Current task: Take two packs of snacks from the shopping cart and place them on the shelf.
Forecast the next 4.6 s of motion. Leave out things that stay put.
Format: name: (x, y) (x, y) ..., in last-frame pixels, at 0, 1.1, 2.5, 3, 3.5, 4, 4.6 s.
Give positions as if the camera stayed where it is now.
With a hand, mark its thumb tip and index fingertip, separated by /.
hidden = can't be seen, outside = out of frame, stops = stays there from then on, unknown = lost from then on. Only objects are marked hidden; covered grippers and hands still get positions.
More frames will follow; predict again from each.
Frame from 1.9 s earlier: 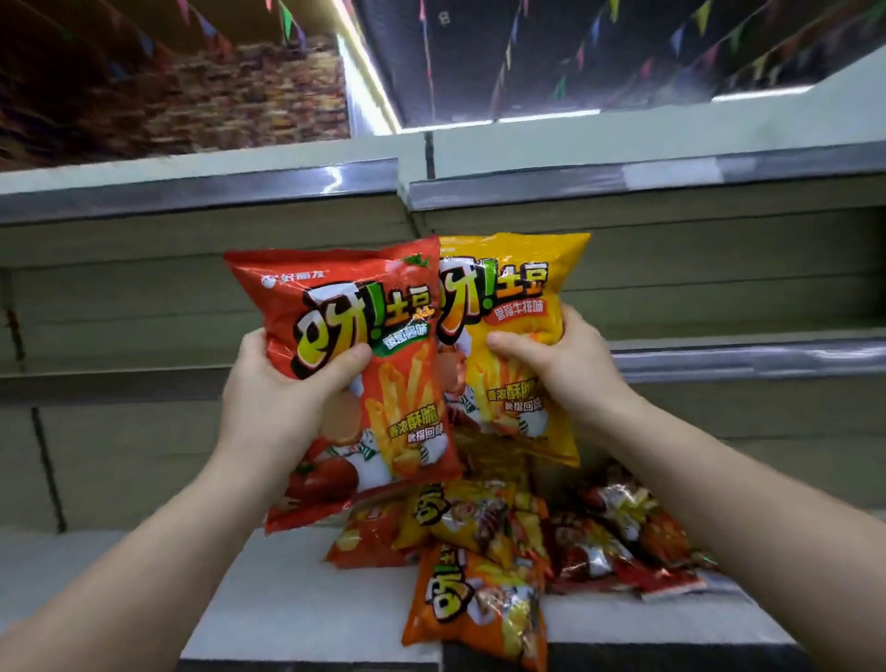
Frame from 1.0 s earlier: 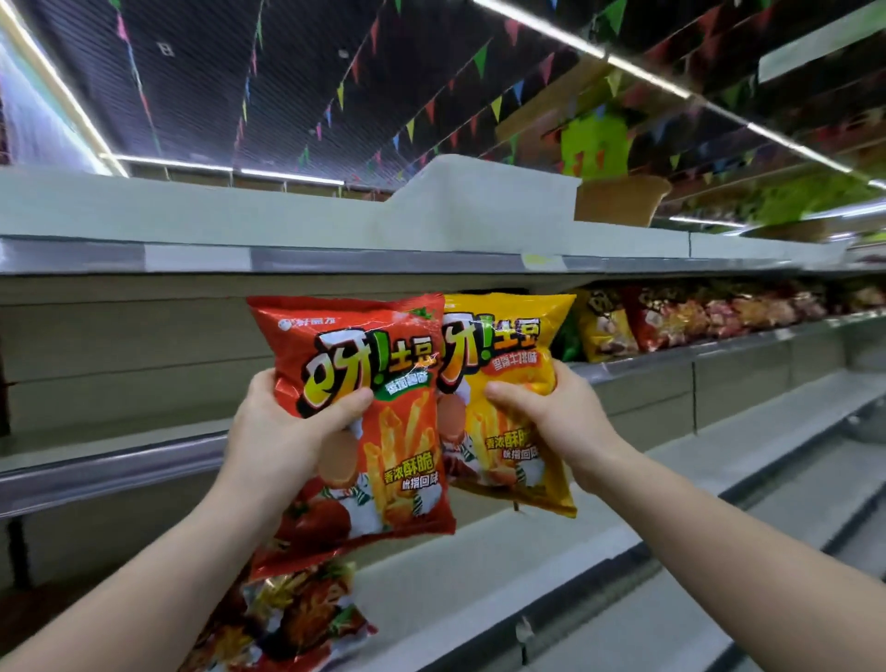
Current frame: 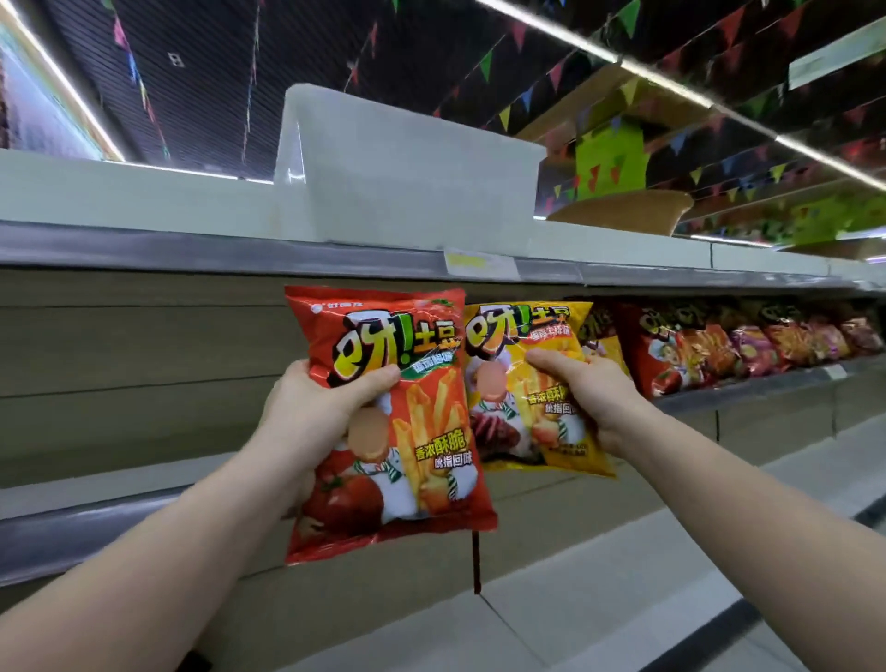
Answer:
red tomato potato-stick bag: (388, 420) (467, 391) (366, 368) (366, 367) (370, 366) (403, 370) hidden
yellow potato-stick bag: (534, 388) (491, 367) (482, 364) (482, 364) (482, 364) (482, 364) hidden
left hand: (401, 363)/(374, 367) (443, 353)/(423, 366) (357, 364)/(331, 342) (353, 364)/(332, 345) (354, 343)/(338, 337) (276, 410)/(255, 397) unknown
right hand: (516, 356)/(529, 366) (493, 352)/(501, 353) (369, 346)/(379, 343) (383, 351)/(399, 331) (363, 363)/(367, 358) (289, 422)/(274, 411) unknown

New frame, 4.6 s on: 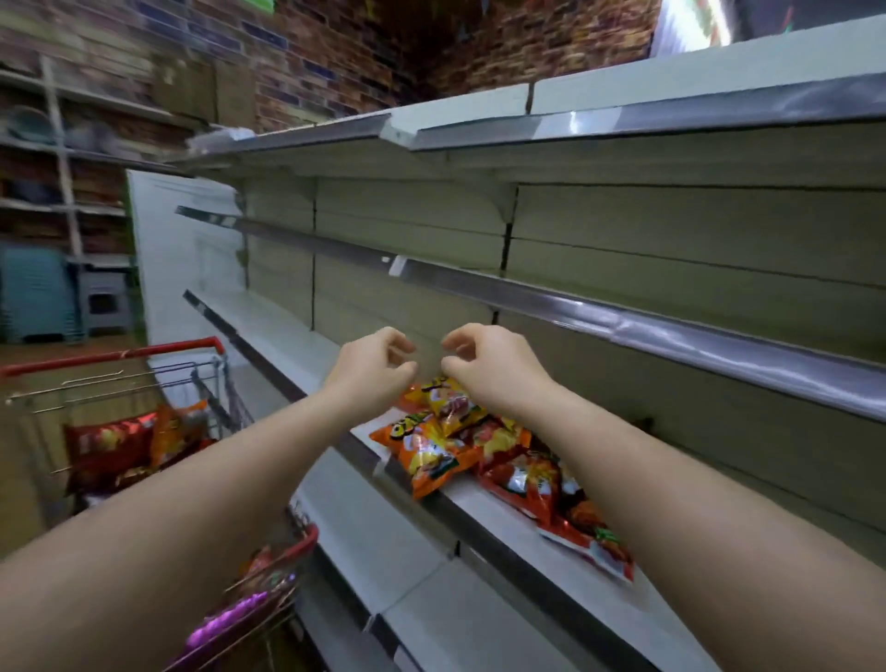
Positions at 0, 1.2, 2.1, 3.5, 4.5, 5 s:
red Lay's chip bag: hidden (155, 473) (170, 530) (188, 533) (177, 498) (146, 483)
left hand: (416, 356)/(412, 345) (160, 444)/(156, 447) (177, 519)/(168, 512) (197, 526)/(189, 505) (183, 486)/(153, 495) (156, 466)/(131, 477)
right hand: (441, 354)/(437, 338) (200, 445)/(201, 445) (176, 511)/(184, 513) (201, 512)/(202, 475) (179, 500)/(185, 503) (162, 406)/(179, 390)

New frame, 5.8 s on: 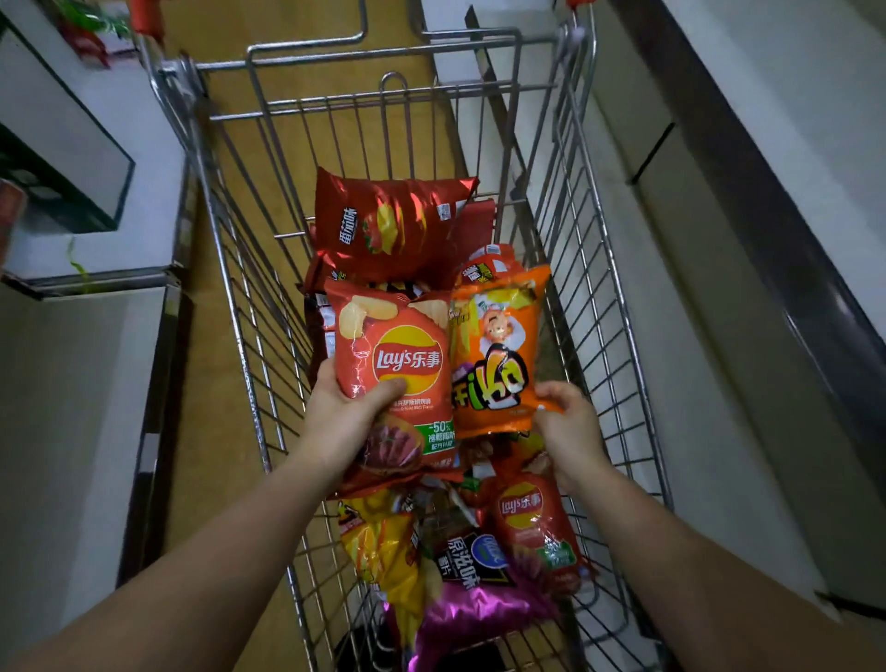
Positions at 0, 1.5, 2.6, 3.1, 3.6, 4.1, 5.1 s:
red Lay's chip bag: (392, 385) (431, 432) (428, 408) (414, 262) hidden hidden hidden
orange potato-stick bag: (496, 353) (496, 450) (505, 443) (572, 320) hidden hidden hidden
left hand: (405, 380)/(364, 355) (449, 441)/(398, 388) (447, 411)/(398, 367) (453, 268)/(363, 165) unknown
right hand: (535, 418)/(529, 390) (508, 466)/(523, 463) (476, 437)/(510, 433) (531, 304)/(620, 304) unknown

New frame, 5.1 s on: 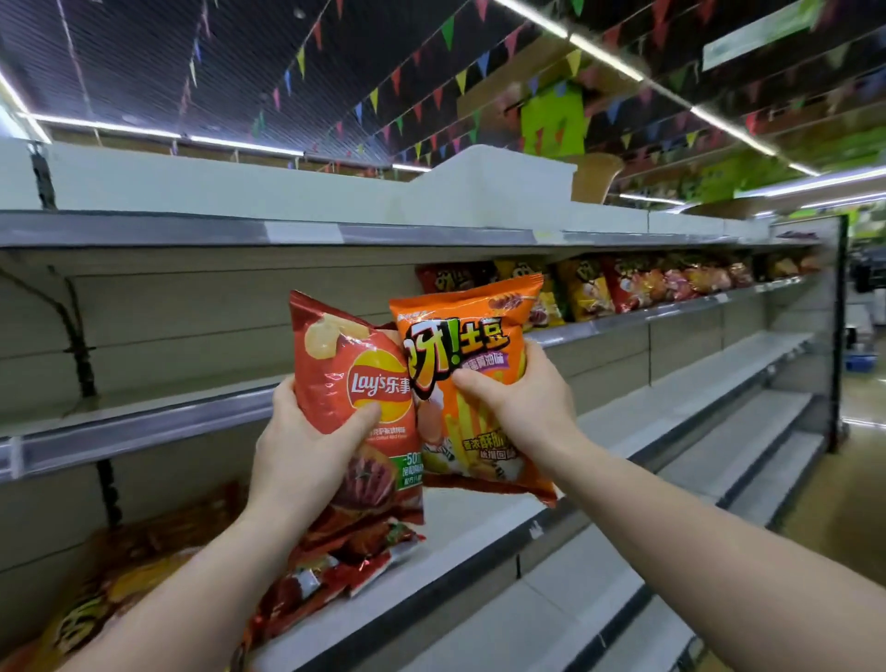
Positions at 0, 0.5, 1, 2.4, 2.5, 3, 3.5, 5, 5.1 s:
red Lay's chip bag: (360, 416) (507, 362) (505, 318) (484, 307) (485, 307) (495, 302) (490, 305) hidden hidden
orange potato-stick bag: (473, 388) (613, 332) (562, 306) (493, 300) (464, 279) (464, 279) (464, 279) hidden hidden
left hand: (377, 396)/(316, 363) (523, 342)/(469, 325) (510, 297)/(494, 301) (493, 288)/(470, 299) (494, 287)/(468, 299) (497, 292)/(483, 298) (493, 290)/(473, 302) (69, 645)/(4, 646) outside
right hand: (452, 368)/(486, 343) (576, 318)/(589, 312) (544, 284)/(547, 298) (488, 287)/(483, 288) (494, 281)/(486, 274) (534, 286)/(527, 273) (531, 294)/(521, 284) (242, 522)/(195, 516) (171, 608)/(107, 606)

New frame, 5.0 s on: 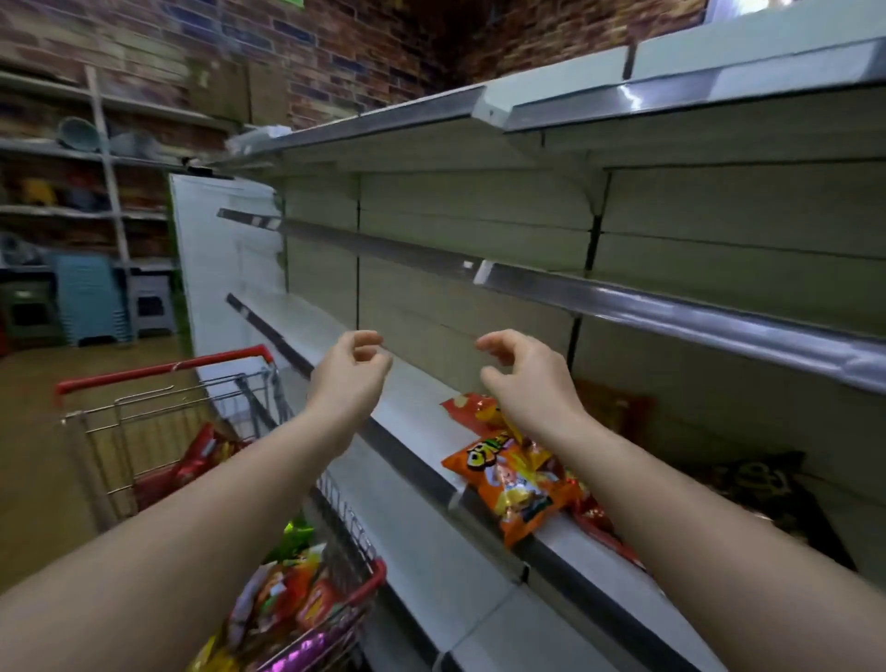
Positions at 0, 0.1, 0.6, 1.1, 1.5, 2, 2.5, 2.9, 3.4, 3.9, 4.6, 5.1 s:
yellow potato-stick bag: (215, 654) (215, 654) (215, 654) (215, 654) (201, 632) (200, 642) (262, 589) (258, 588) (273, 575) (304, 584) (299, 587) (322, 580)
white and orange kimchi snack bag: (257, 596) (257, 596) (257, 596) (257, 596) (257, 596) (257, 596) (257, 596) (257, 596) (257, 596) (231, 606) (234, 606) (267, 618)
left hand: (383, 344)/(379, 328) (329, 360)/(328, 342) (245, 456)/(238, 448) (227, 546)/(215, 548) (211, 608)/(184, 618) (208, 627)/(161, 626) (256, 597)/(235, 577) (250, 572)/(227, 568) (270, 549)/(247, 573) (213, 589)/(194, 591) (255, 558)/(227, 590) (245, 582)/(229, 603)
right hand: (486, 364)/(472, 339) (429, 375)/(419, 351) (308, 466)/(313, 441) (279, 534)/(279, 521) (239, 595)/(245, 586) (189, 623)/(194, 602) (268, 574)/(268, 570) (268, 553)/(266, 550) (286, 522)/(269, 547) (286, 571)/(312, 559) (283, 573)/(311, 561) (301, 567)/(332, 549)

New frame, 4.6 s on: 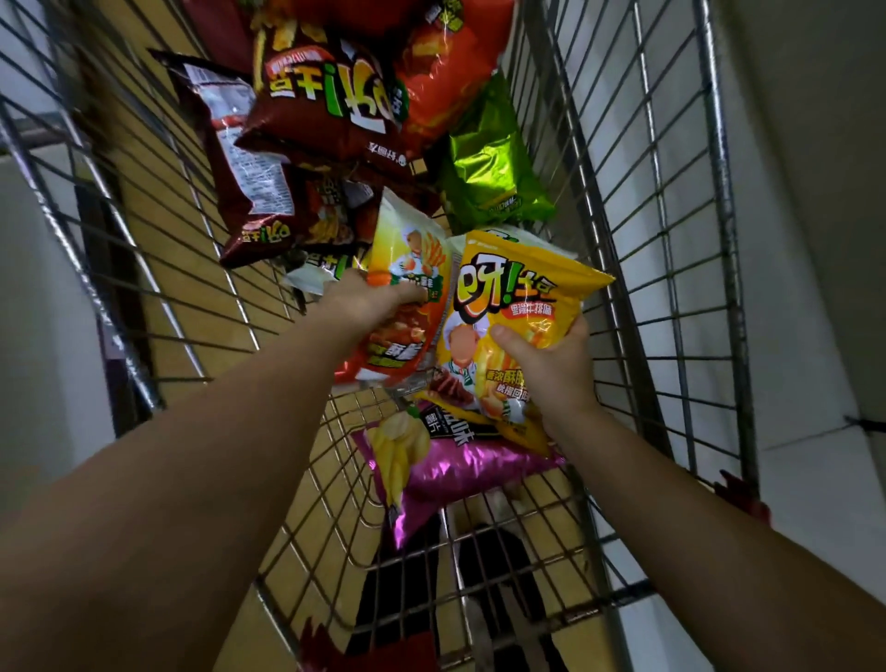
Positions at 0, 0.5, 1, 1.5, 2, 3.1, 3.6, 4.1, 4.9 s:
yellow potato-stick bag: (509, 333) (553, 348) (566, 359) (636, 335) hidden hidden hidden hidden hidden
white and orange kimchi snack bag: (401, 298) (448, 323) (447, 327) (417, 342) hidden hidden hidden hidden hidden
left hand: (442, 286)/(389, 289) (420, 299)/(393, 300) (436, 296)/(418, 312) (405, 287)/(398, 291) unknown
right hand: (491, 327)/(542, 302) (529, 341)/(594, 308) (520, 339)/(573, 315) (567, 311)/(638, 248) unknown

